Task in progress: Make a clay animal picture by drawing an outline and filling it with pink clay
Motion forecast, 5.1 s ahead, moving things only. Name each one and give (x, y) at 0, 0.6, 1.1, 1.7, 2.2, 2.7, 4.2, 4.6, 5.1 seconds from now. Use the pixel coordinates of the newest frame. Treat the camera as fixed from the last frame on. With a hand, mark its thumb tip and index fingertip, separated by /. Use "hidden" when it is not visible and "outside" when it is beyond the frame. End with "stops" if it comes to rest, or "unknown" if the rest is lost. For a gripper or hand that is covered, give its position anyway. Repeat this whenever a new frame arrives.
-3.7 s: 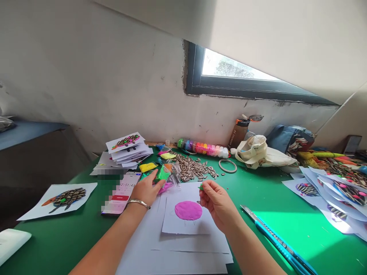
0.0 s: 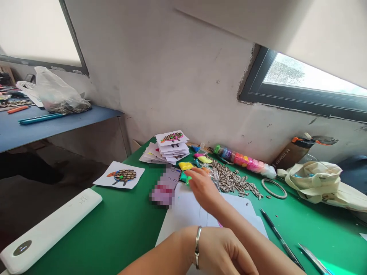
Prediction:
white paper card with pink clay oval: (220, 225) (220, 225) (220, 225) (225, 224) (228, 224) stops
right hand: (193, 183)/(184, 177) (242, 214)/(233, 215) (242, 219)/(236, 221) (221, 216)/(218, 220) (222, 216)/(218, 220) (228, 227)/(217, 221) (228, 231)/(217, 222) (226, 232)/(215, 220) (229, 233)/(217, 221)

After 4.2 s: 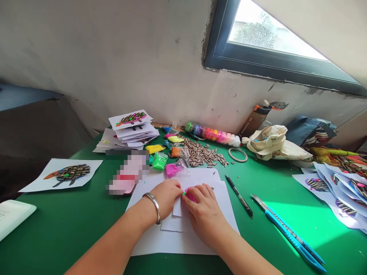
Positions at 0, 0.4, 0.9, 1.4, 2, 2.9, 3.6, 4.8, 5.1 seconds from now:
left hand: (176, 196)/(182, 201) (175, 196)/(181, 201) (176, 196)/(181, 202) (176, 197)/(183, 200) (177, 197)/(182, 202) (177, 199)/(183, 201) (175, 197)/(184, 198) (172, 202)/(183, 201) (172, 200)/(183, 200)
right hand: (192, 205)/(182, 200) (191, 206)/(180, 198) (193, 206)/(182, 199) (193, 204)/(183, 196) (192, 207)/(183, 202) (194, 202)/(185, 194) (197, 203)/(187, 197) (202, 199)/(193, 196) (207, 196)/(197, 194)

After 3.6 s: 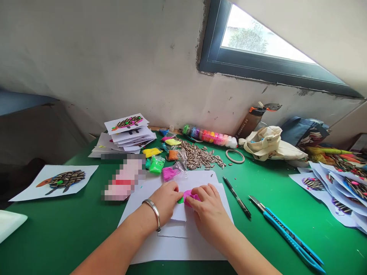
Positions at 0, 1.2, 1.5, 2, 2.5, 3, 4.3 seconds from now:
left hand: (173, 201)/(181, 202) (169, 207)/(180, 205) (169, 205)/(180, 205) (170, 201)/(185, 195) (173, 199)/(189, 192) (174, 199)/(190, 192) (172, 199)/(181, 202)
right hand: (195, 207)/(184, 201) (199, 203)/(190, 200) (204, 199)/(194, 197) (212, 195)/(199, 191) (213, 191)/(201, 188) (205, 194)/(200, 195) (190, 207)/(185, 199)

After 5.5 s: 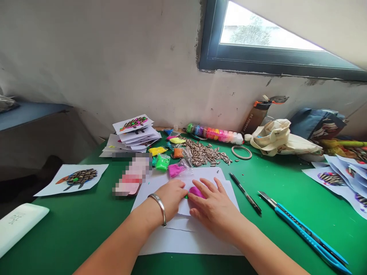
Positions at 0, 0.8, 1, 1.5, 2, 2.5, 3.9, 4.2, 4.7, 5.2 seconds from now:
left hand: (178, 199)/(187, 199) (179, 199)/(188, 200) (179, 199)/(188, 199) (178, 197)/(185, 199) (177, 199)/(182, 202) (179, 200)/(182, 202) (180, 199)/(184, 201) (179, 200)/(181, 203) (179, 198)/(180, 203) (182, 198)/(186, 199)
right hand: (193, 208)/(188, 196) (197, 208)/(190, 197) (196, 210)/(190, 198) (194, 210)/(188, 196) (189, 209)/(187, 194) (188, 215)/(184, 199) (191, 212)/(187, 193) (190, 213)/(186, 194) (188, 214)/(183, 194) (213, 220)/(206, 195)

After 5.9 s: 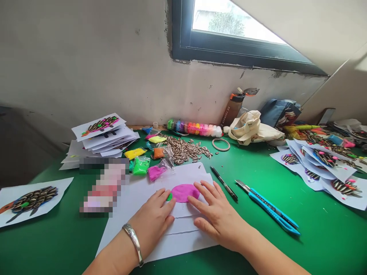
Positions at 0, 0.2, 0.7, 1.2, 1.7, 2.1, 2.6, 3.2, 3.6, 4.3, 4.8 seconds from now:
left hand: (169, 214)/(177, 201) (170, 216)/(178, 201) (171, 216)/(178, 202) (170, 216)/(178, 201) (171, 216)/(178, 202) (170, 216)/(178, 202) (169, 217)/(178, 202) (169, 216)/(178, 202) (169, 219)/(178, 202) (160, 215)/(167, 206) (160, 214)/(167, 206)
right hand: (197, 219)/(189, 197) (195, 223)/(187, 202) (196, 220)/(188, 202) (189, 220)/(183, 197) (184, 216)/(181, 188) (182, 212)/(182, 186) (200, 213)/(198, 185) (197, 218)/(194, 191) (181, 219)/(177, 187) (173, 228)/(167, 198) (197, 187)/(191, 177)

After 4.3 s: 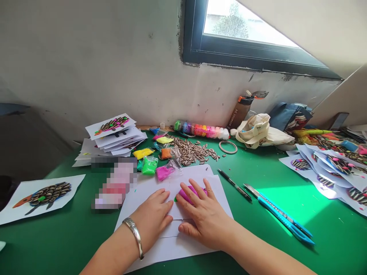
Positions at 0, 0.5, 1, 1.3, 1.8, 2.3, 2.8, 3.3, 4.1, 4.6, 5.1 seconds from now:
left hand: (168, 214)/(174, 206) (168, 213)/(175, 206) (168, 214)/(174, 207) (169, 215)/(173, 210) (170, 215)/(172, 214) (169, 216)/(172, 213) (170, 216)/(172, 212) (169, 216)/(172, 214) (171, 216)/(173, 213) (172, 212)/(179, 200) (179, 213)/(183, 195)
right hand: (182, 228)/(176, 198) (206, 188)/(199, 178) (210, 187)/(207, 191) (210, 185)/(208, 191) (181, 197)/(177, 204) (180, 198)/(179, 205) (180, 198)/(180, 204) (181, 197)/(180, 204) (191, 191)/(188, 197) (204, 194)/(200, 200) (211, 185)/(209, 187)

